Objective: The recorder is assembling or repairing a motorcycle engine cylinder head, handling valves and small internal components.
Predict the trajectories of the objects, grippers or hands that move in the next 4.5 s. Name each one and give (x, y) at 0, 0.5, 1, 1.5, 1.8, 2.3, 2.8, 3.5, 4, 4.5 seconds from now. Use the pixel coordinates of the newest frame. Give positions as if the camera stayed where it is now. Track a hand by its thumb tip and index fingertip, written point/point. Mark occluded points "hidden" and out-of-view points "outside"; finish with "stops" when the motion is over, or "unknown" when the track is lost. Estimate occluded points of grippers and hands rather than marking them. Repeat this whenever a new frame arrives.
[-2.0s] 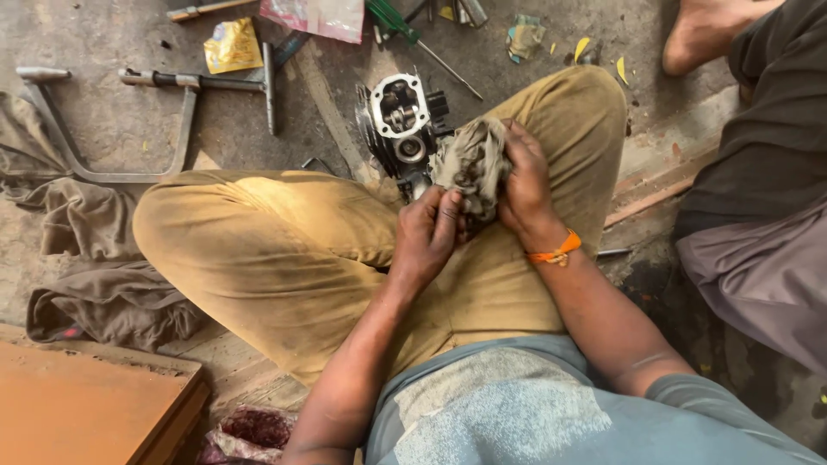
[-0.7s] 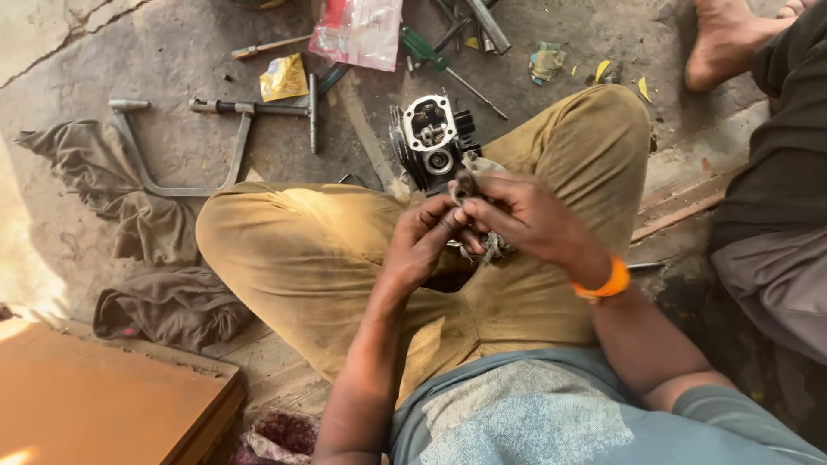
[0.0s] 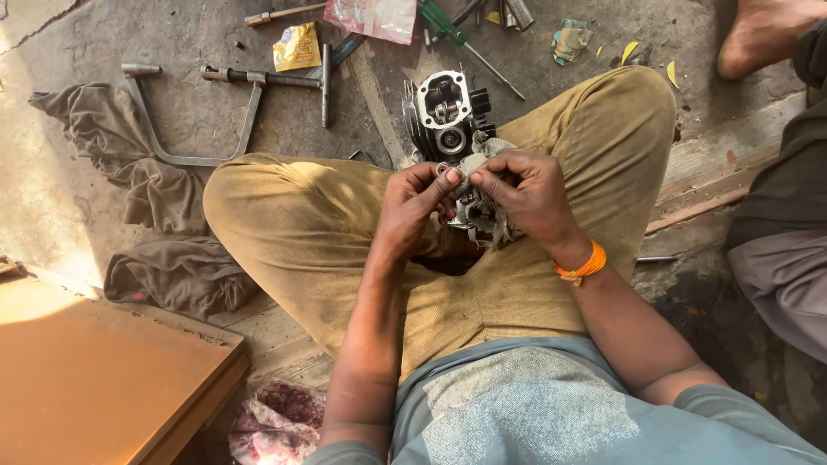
grey cleaning rag: (488, 194) (492, 191) (482, 202) (507, 192) (503, 199) (479, 185) (502, 186) (491, 187) (502, 200) (478, 208)
metal rocker arm: (445, 172) (436, 167) (419, 178) (402, 164) (403, 164) (398, 162) (388, 157) (410, 160) (411, 155) (441, 157)
left hand: (454, 174)/(459, 180) (434, 165)/(445, 168) (423, 186)/(441, 187) (389, 163)/(410, 163) (390, 163)/(413, 163) (385, 159)/(410, 162) (384, 160)/(407, 162) (405, 159)/(424, 159) (408, 157)/(430, 160) (431, 166)/(443, 145)
right hand: (475, 179)/(477, 176) (472, 185)/(478, 189) (495, 164)/(498, 167) (465, 270)/(473, 268) (488, 295)/(490, 286) (430, 209)/(440, 181) (456, 246)/(462, 241) (432, 204)/(448, 187) (566, 137)/(563, 143) (478, 173)/(478, 162)

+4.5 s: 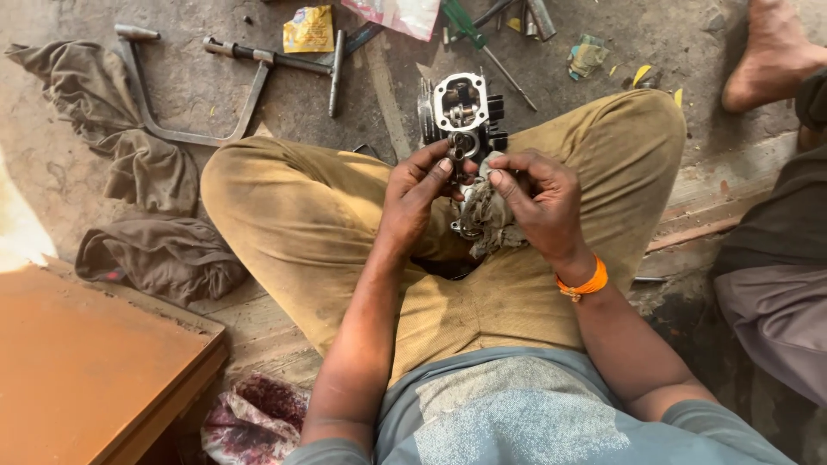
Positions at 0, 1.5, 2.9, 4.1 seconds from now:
grey cleaning rag: (491, 209) (493, 215) (494, 221) (500, 186)
metal rocker arm: (455, 154) (484, 162) (486, 168) (467, 178)
left hand: (445, 163)/(458, 142) (471, 181)/(477, 162) (471, 173)/(473, 164) (451, 159)/(453, 196)
right hand: (495, 174)/(496, 163) (497, 172)/(507, 161) (491, 177)/(484, 162) (466, 199)/(474, 185)

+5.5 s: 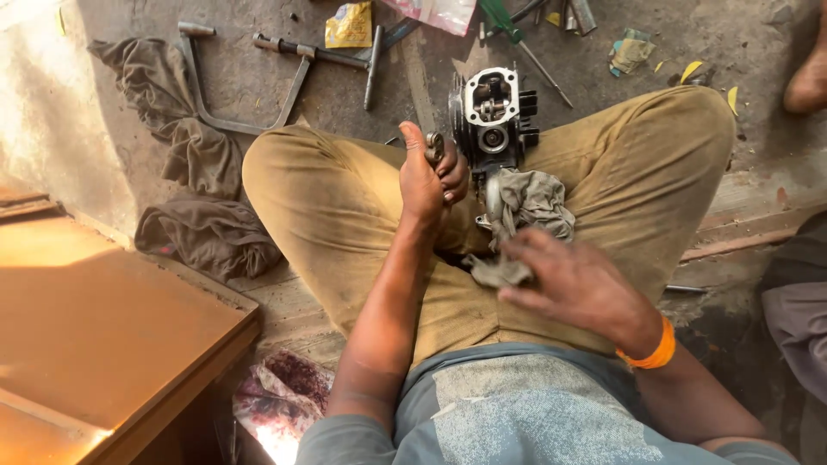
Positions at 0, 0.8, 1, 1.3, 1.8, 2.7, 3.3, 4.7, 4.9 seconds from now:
grey cleaning rag: (527, 217) (499, 218) stops
metal rocker arm: (434, 146) (450, 148) (443, 146) (443, 145) (445, 148) (455, 98) (476, 38) (467, 61) (467, 70)
short hollow metal shaft: hidden (563, 194) (554, 198) (539, 205) (534, 215) (582, 112) (486, 30) hidden hidden
left hand: (396, 126)/(433, 172) (424, 131)/(447, 176) (423, 132)/(442, 170) (422, 131)/(441, 168) (426, 131)/(443, 169) (466, 95)/(464, 108) (468, 51)/(471, 37) (465, 52)/(464, 60) (465, 53)/(463, 63)
right hand: (504, 294)/(511, 259) (550, 206)/(549, 187) (541, 210)/(538, 188) (528, 221)/(525, 194) (553, 209)/(543, 196) (602, 107)/(587, 95) (492, 25)/(494, 20) (470, 76)/(471, 56) (466, 84)/(468, 69)

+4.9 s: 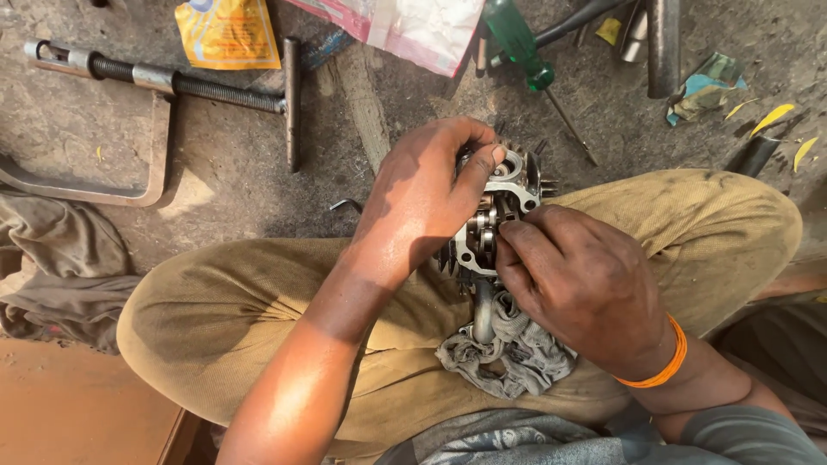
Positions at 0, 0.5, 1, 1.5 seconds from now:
left hand: (495, 151)/(483, 138) (495, 147)/(480, 136) (487, 168)/(487, 155) (488, 172)/(483, 157)

